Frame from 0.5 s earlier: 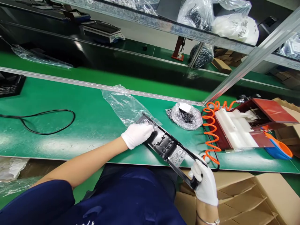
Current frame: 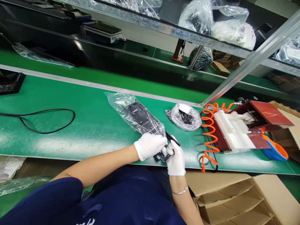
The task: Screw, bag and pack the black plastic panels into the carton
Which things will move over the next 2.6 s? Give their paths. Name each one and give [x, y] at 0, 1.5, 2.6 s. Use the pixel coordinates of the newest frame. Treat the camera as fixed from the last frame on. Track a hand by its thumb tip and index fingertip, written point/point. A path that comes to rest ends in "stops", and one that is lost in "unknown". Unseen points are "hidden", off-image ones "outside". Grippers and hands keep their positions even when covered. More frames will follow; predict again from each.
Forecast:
black plastic panel: [150, 127] [152, 124] [155, 123]
clear plastic bag: [136, 114] [150, 122] [159, 130]
left hand: [163, 142]/[159, 143] [163, 151]/[164, 152] [143, 138]/[150, 134]
right hand: [173, 141]/[174, 138] [174, 138]/[170, 142] [200, 153]/[196, 154]

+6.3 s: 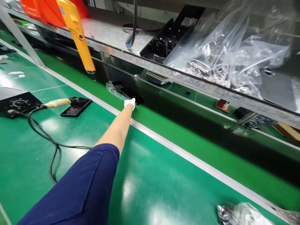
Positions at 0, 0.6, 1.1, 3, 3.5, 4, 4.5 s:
clear plastic bag: hidden hidden outside [163, 211] outside stops

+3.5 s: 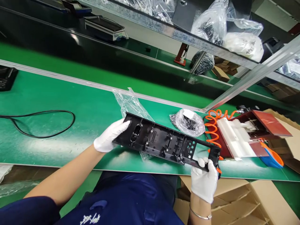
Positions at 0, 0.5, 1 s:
left hand: [132, 122]/[135, 121] [132, 124]/[133, 128] [129, 124]/[128, 134]
right hand: [208, 159]/[208, 162] [225, 168]/[213, 166] [230, 170]/[212, 165]

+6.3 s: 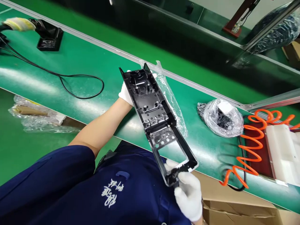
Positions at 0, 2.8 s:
black plastic panel: [157, 122] [160, 108]
left hand: [135, 73]/[146, 76] [146, 80]/[156, 82]

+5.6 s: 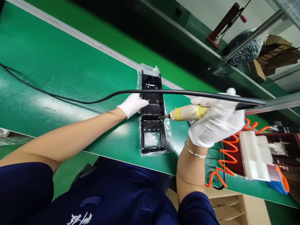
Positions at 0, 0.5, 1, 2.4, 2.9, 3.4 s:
yellow corded electric screwdriver: [197, 112] [186, 112] [177, 112] [163, 109] [163, 111] [160, 111]

